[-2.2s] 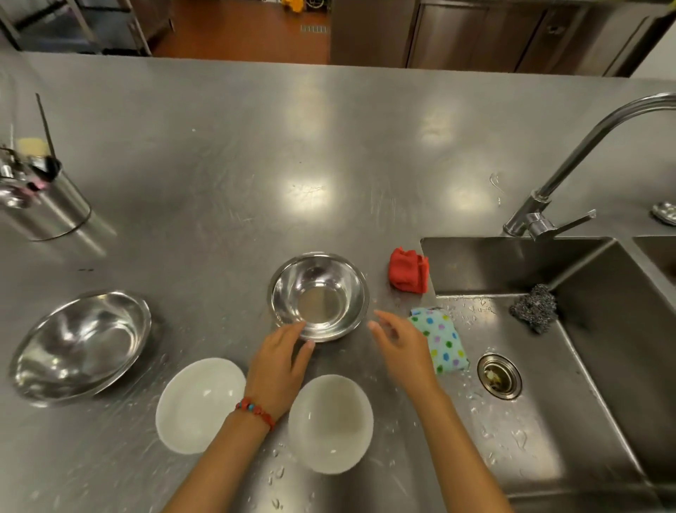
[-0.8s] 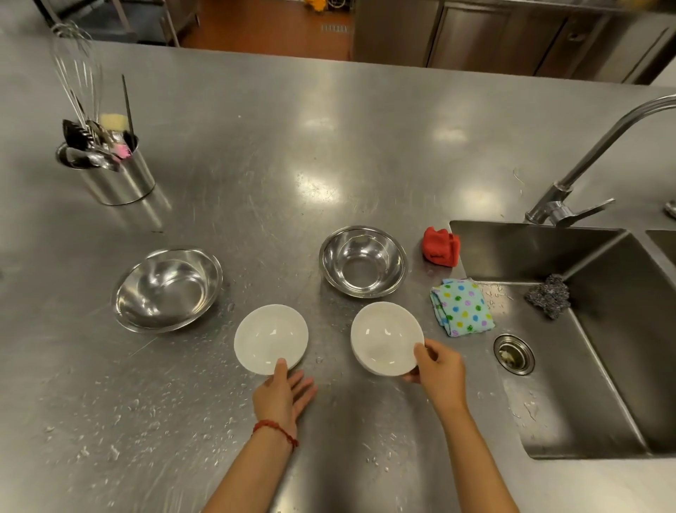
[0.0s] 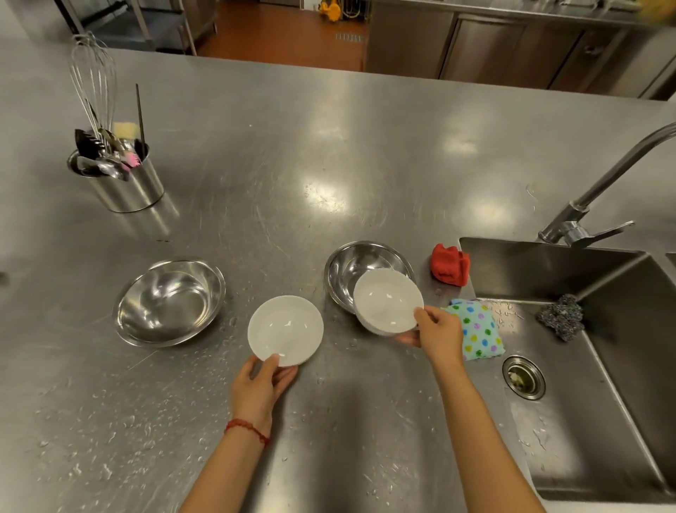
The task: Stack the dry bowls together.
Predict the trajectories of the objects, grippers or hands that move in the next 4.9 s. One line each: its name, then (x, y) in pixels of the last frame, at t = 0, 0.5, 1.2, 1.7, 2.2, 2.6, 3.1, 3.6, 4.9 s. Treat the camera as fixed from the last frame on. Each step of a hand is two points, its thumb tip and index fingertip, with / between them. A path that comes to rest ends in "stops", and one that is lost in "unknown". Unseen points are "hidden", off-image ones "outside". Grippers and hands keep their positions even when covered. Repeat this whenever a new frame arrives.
white ceramic bowl: (388, 301) (371, 272) (388, 276) (385, 289) (385, 289) (385, 289) (379, 295) (351, 283) (148, 310)
white ceramic bowl: (285, 330) (307, 290) (353, 257) (381, 267) (380, 269) (380, 270) (376, 275) (351, 258) (164, 280)
steel mixing bowl: (361, 268) (361, 268) (361, 268) (361, 268) (361, 268) (376, 280) (370, 285) (342, 272) (141, 298)
left hand: (278, 354)/(270, 345) (296, 309)/(292, 302) (340, 266)/(335, 266) (369, 270)/(360, 269) (362, 268)/(359, 274) (327, 277)/(321, 276) (324, 289)/(322, 286) (294, 275)/(295, 270) (110, 306)/(114, 303)
right hand: (417, 314)/(408, 315) (395, 281)/(390, 283) (408, 272)/(411, 285) (428, 294)/(435, 288) (423, 289)/(430, 284) (416, 277)/(409, 281) (409, 283)/(405, 283) (390, 269)/(386, 276) (223, 288)/(216, 297)

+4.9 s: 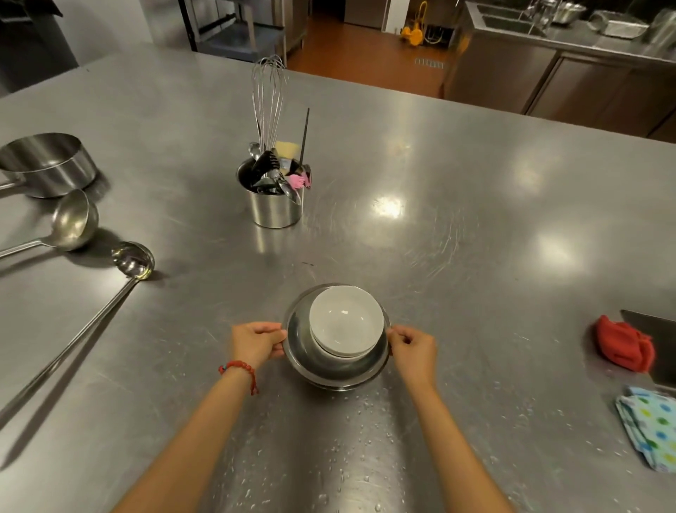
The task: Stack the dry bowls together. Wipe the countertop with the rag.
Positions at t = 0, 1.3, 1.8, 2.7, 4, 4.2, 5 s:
white ceramic bowl: (343, 354) (365, 313) (376, 308) stops
white ceramic bowl: (346, 319) (368, 283) (380, 280) stops
steel mixing bowl: (336, 341) (357, 301) (369, 296) (370, 302) stops
wide steel mixing bowl: (336, 348) (357, 307) (368, 301) hidden hidden hidden hidden
polka-dot rag: (651, 427) (651, 427) (651, 427) (629, 424) (510, 491) (502, 482) (484, 447)
left hand: (285, 335)/(283, 330) (312, 292)/(310, 290) (327, 284)/(323, 281) (566, 426)/(524, 435) (458, 493)/(423, 487) (449, 491)/(416, 500) (455, 483)/(419, 485)
right hand: (391, 333)/(393, 346) (408, 305)/(401, 311) (416, 300)/(410, 300) outside (547, 497)/(569, 472) (505, 489)/(510, 448) (489, 454)/(487, 427)

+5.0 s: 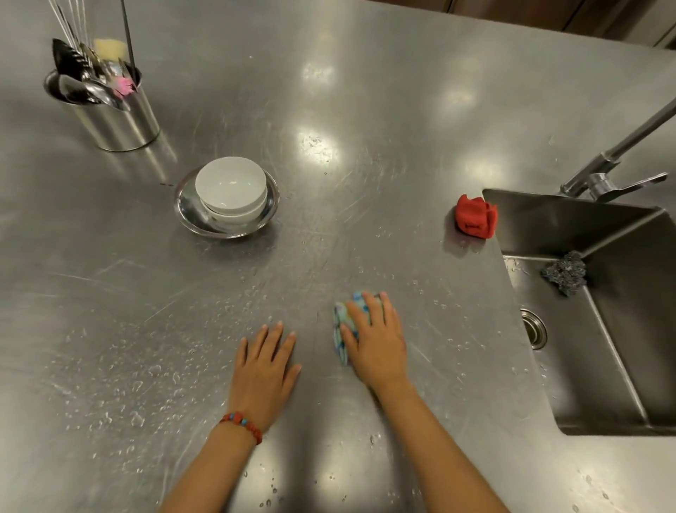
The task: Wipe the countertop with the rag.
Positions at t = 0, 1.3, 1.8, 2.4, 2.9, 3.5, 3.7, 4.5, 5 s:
polka-dot rag: (357, 326) (412, 235) (426, 232) (459, 250) (486, 278) (494, 329) (502, 331) (383, 441) (354, 466)
left hand: (298, 350)/(283, 364) (332, 306)/(312, 312) (365, 329)/(348, 329) (370, 311)/(349, 326) (367, 330)/(350, 322) (387, 345)/(365, 351) (375, 363)/(371, 338) (344, 403)/(323, 401) (274, 414)/(263, 413)
right hand: (344, 325)/(348, 306) (399, 237)/(404, 222) (414, 231)/(418, 218) (446, 250)/(450, 236) (475, 276)/(484, 262) (479, 326)/(484, 310) (486, 327)/(494, 311) (363, 432)/(369, 403) (343, 452)/(351, 422)

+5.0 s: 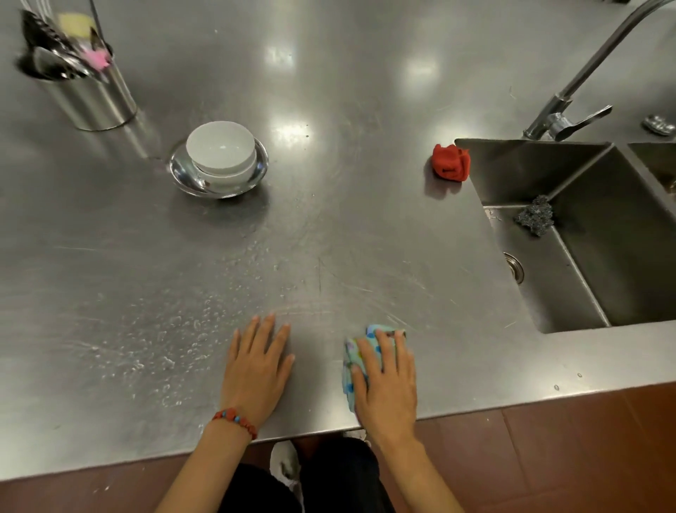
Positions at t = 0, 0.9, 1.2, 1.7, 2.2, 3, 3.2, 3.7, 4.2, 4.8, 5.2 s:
polka-dot rag: (370, 364) (307, 370) (276, 261) (260, 327) (226, 268) (176, 350) (170, 391) (143, 310) (110, 292) (66, 348) (39, 318)
left hand: (293, 337)/(281, 347) (262, 355)/(255, 366) (235, 355)/(223, 355) (223, 336)/(219, 353) (171, 359)/(158, 361) (100, 409)/(94, 378) (76, 406)/(75, 386) (78, 408)/(68, 380) (26, 393)/(30, 380) outside outside
right hand: (357, 365)/(361, 344) (295, 380)/(291, 355) (265, 262)/(266, 246) (252, 336)/(248, 317) (215, 276)/(215, 258) (160, 359)/(166, 333) (153, 396)/(160, 369) (127, 317)/(134, 294) (92, 297)/(98, 280) (50, 357)/(61, 334) (15, 325)/(34, 300)

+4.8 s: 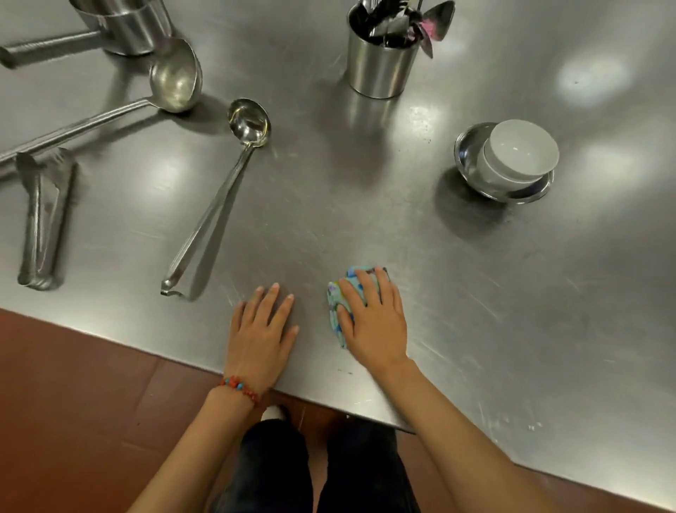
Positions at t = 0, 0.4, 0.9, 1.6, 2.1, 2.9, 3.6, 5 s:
polka-dot rag: (353, 303) (315, 270) (277, 261) (293, 206) (372, 187) (470, 256) (456, 379) outside
left hand: (294, 326)/(286, 308) (267, 328)/(268, 301) (253, 323)/(254, 296) (279, 288)/(277, 267) (314, 280)/(308, 258) (368, 304)/(360, 287) (381, 353)/(385, 323) (602, 422)/(583, 386)
right hand: (343, 307)/(346, 287) (323, 269)/(331, 249) (298, 262)/(307, 245) (300, 219)/(305, 202) (362, 200)/(367, 184) (440, 261)/(449, 246) (415, 361)/(429, 338) (662, 435)/(659, 444)

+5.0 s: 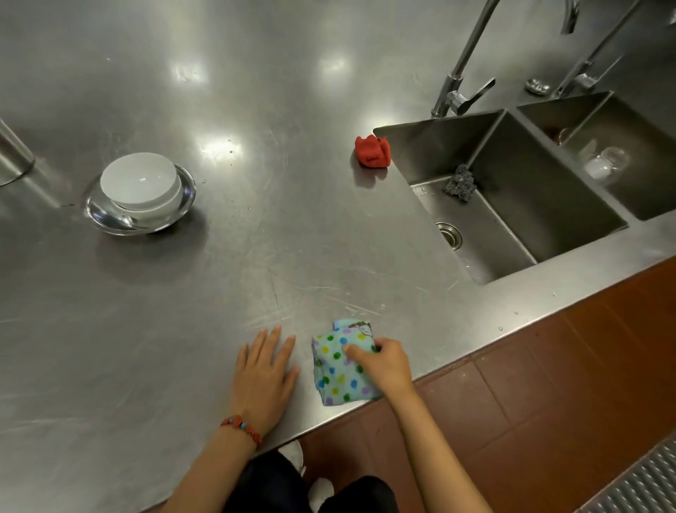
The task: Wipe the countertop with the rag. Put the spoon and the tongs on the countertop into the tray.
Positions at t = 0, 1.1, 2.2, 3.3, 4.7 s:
polka-dot rag: (344, 364) (439, 203) (397, 247) hidden hidden
left hand: (295, 370)/(288, 345) (373, 260)/(353, 277) (111, 467)/(91, 445) outside outside
right hand: (345, 346)/(356, 350) (415, 212)/(420, 218) (171, 400)/(169, 362) outside outside

